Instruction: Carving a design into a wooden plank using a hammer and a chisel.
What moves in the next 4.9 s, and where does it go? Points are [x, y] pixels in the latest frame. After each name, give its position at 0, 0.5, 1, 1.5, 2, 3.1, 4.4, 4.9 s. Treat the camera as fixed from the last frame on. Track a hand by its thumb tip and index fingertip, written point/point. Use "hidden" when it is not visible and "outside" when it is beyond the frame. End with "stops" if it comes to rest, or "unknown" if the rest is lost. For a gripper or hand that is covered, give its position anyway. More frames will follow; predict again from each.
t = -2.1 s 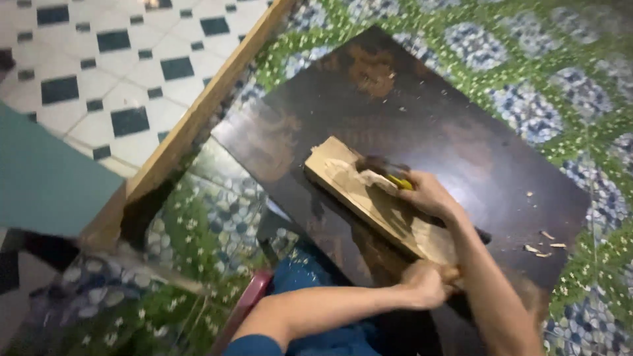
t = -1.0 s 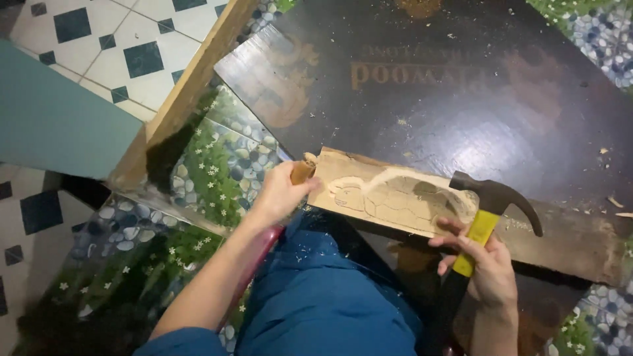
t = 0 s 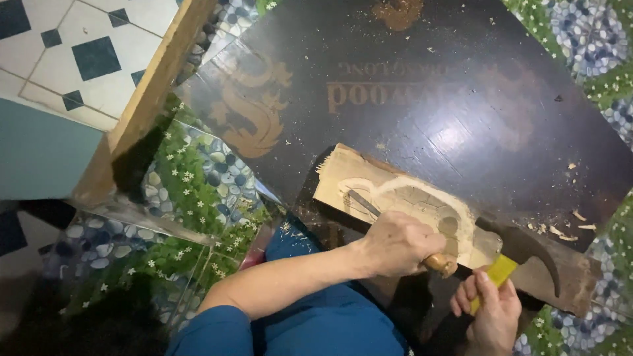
claw hammer with yellow and black handle: [498, 272] [503, 279] [507, 281] [504, 282] [517, 286] [545, 305] [521, 296] [524, 294]
wooden-handled chisel: [408, 238] [412, 225] [418, 237] [412, 235] [411, 228] [413, 220] [414, 219] [404, 208]
left hand: [454, 262]/[420, 251] [461, 240]/[425, 239] [478, 253]/[451, 251] [451, 244]/[429, 246] [461, 245]/[428, 244] [465, 235]/[450, 236] [466, 232]/[450, 229] [450, 213]/[434, 220]
right hand: [484, 274]/[480, 271] [483, 283]/[482, 276] [487, 284]/[487, 274] [485, 284]/[485, 277] [494, 288]/[492, 278] [521, 300]/[513, 293] [497, 295]/[490, 289] [497, 290]/[491, 285]

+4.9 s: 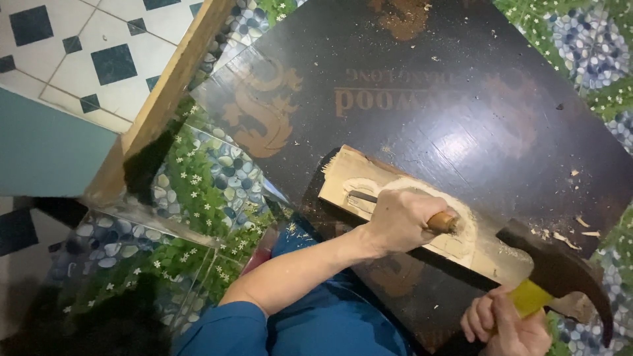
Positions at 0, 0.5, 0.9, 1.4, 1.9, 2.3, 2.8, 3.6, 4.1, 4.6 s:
claw hammer with yellow and black handle: [529, 299] [549, 305] [506, 286] [510, 280] [476, 269] [482, 268] [480, 268] [466, 271] [464, 269] [484, 277]
wooden-handled chisel: [410, 212] [409, 208] [413, 205] [411, 209] [402, 205] [399, 207] [393, 207] [300, 178] [300, 180] [395, 218]
left hand: [456, 217]/[440, 224] [459, 213]/[424, 223] [456, 214]/[432, 217] [444, 199]/[428, 216] [427, 200]/[419, 213] [424, 198]/[418, 209] [426, 197]/[409, 214] [324, 181]/[320, 174] [325, 172]/[327, 167] [439, 231]/[418, 231]
right hand: [501, 294]/[496, 289] [533, 303]/[510, 310] [468, 293]/[476, 282] [483, 280]/[479, 281] [460, 270]/[457, 271] [464, 270]/[459, 277] [458, 269]/[459, 276] [452, 274]/[448, 273] [450, 273]/[445, 271] [468, 280]/[461, 279]

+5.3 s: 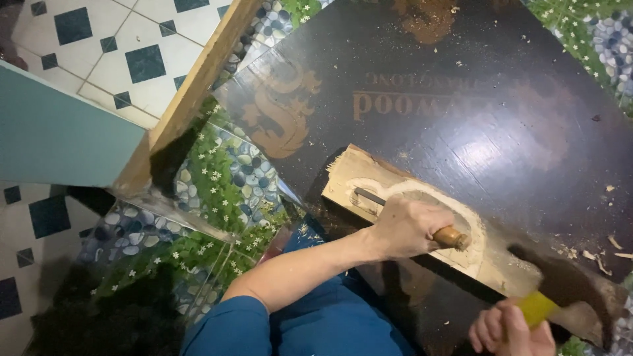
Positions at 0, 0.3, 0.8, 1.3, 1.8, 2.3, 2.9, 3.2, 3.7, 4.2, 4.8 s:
claw hammer with yellow and black handle: [534, 309] [518, 304] [502, 293] [523, 308] [518, 297] [527, 297] [498, 294] [496, 297] [501, 300] [528, 298] [507, 289]
wooden-handled chisel: [415, 220] [418, 218] [412, 213] [416, 219] [422, 212] [414, 208] [405, 207] [401, 208] [410, 210] [414, 207] [401, 204]
left hand: [467, 243]/[439, 235] [467, 229]/[450, 226] [453, 215]/[436, 224] [457, 224]/[441, 235] [472, 224]/[445, 226] [460, 212]/[453, 221] [458, 217]/[427, 217] [460, 224]/[426, 219] [458, 221]/[434, 221] [466, 213]/[443, 219] [433, 203]/[426, 211]
right hand: [505, 308]/[505, 304] [491, 307]/[486, 303] [476, 291]/[475, 288] [502, 305]/[498, 302] [486, 291]/[488, 291] [498, 295]/[491, 303] [479, 292]/[473, 297] [475, 298]/[473, 294] [479, 303]/[477, 294] [501, 291]/[498, 293] [483, 287]/[480, 285]

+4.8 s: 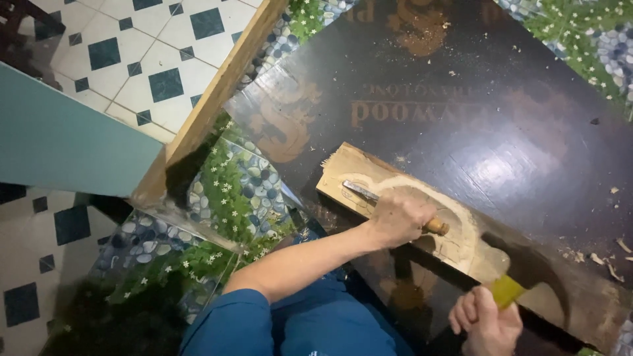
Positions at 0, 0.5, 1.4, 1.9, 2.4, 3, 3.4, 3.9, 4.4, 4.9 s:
claw hammer with yellow and black handle: [505, 292] [489, 285] [487, 294] [471, 281] [509, 297] [481, 290] [482, 291] [478, 290] [489, 298] [503, 300]
wooden-handled chisel: [399, 209] [395, 205] [395, 213] [394, 210] [389, 235] [318, 185] [310, 180] [309, 187] [355, 224] [394, 217]
carved wooden plank: [466, 241] [466, 241] [466, 241] [466, 241] [466, 241] [452, 239] [453, 239] [452, 241] [448, 244] [448, 244]
left hand: [429, 207]/[423, 215] [442, 215]/[415, 214] [441, 225]/[416, 225] [416, 202]/[411, 223] [436, 246]/[409, 243] [336, 188]/[335, 178] [330, 179]/[326, 178] [337, 189]/[326, 171] [402, 235]/[376, 240] [439, 237]/[416, 234]
right hand: [482, 291]/[479, 289] [470, 286]/[466, 284] [470, 296]/[466, 294] [454, 283]/[452, 282] [490, 298]/[483, 296] [465, 294]/[460, 294] [465, 295]/[461, 296] [462, 294]/[458, 292] [474, 300]/[467, 298] [486, 304]/[478, 301]

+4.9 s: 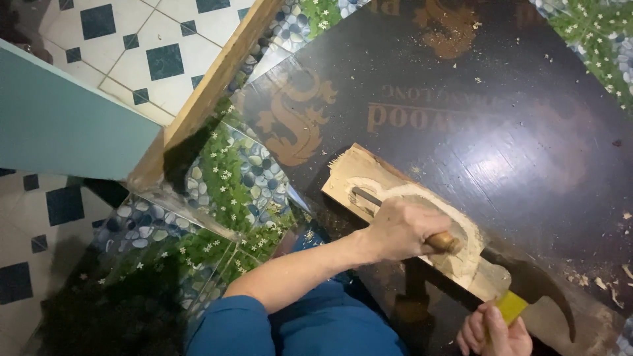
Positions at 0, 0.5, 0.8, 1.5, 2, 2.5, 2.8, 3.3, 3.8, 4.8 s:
claw hammer with yellow and black handle: [509, 308] [522, 303] [521, 300] [515, 304] [522, 307] [488, 287] [480, 283] [489, 291] stops
wooden-handled chisel: [410, 221] [414, 212] [415, 214] [411, 216] [409, 212] [403, 214] [397, 210] [340, 172] [310, 159] [402, 225]
left hand: [460, 247]/[432, 239] [465, 235]/[436, 226] [461, 220]/[436, 226] [448, 223]/[445, 230] [459, 222]/[433, 224] [443, 224]/[437, 227] [430, 211]/[432, 217] [373, 168]/[363, 173] [324, 140]/[325, 152] [456, 245]/[421, 241]
right hand: [491, 309]/[483, 306] [498, 303]/[488, 300] [496, 297]/[492, 296] [495, 305]/[490, 303] [500, 306]/[492, 305] [469, 288]/[463, 286] [463, 285]/[459, 286] [471, 294]/[466, 293] stops

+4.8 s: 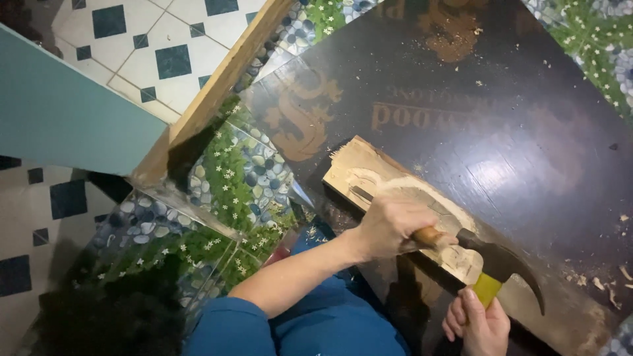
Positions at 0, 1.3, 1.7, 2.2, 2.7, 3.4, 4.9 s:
claw hammer with yellow and black handle: [486, 290] [480, 281] [546, 216] [439, 153] [499, 171] [488, 173] [522, 168]
wooden-handled chisel: [401, 220] [341, 147] [370, 144] [370, 144] [348, 131] [351, 132] [335, 119]
left hand: [453, 238]/[418, 235] [363, 145]/[361, 151] [397, 147]/[389, 147] [407, 152]/[378, 159] [376, 131]/[364, 143] [380, 133]/[368, 143] [366, 113]/[354, 125]
right hand: [470, 292]/[464, 293] [464, 285]/[457, 283] [508, 230]/[515, 215] [433, 182]/[424, 181] [471, 183]/[470, 179] [464, 186]/[462, 182] [490, 178]/[491, 168]

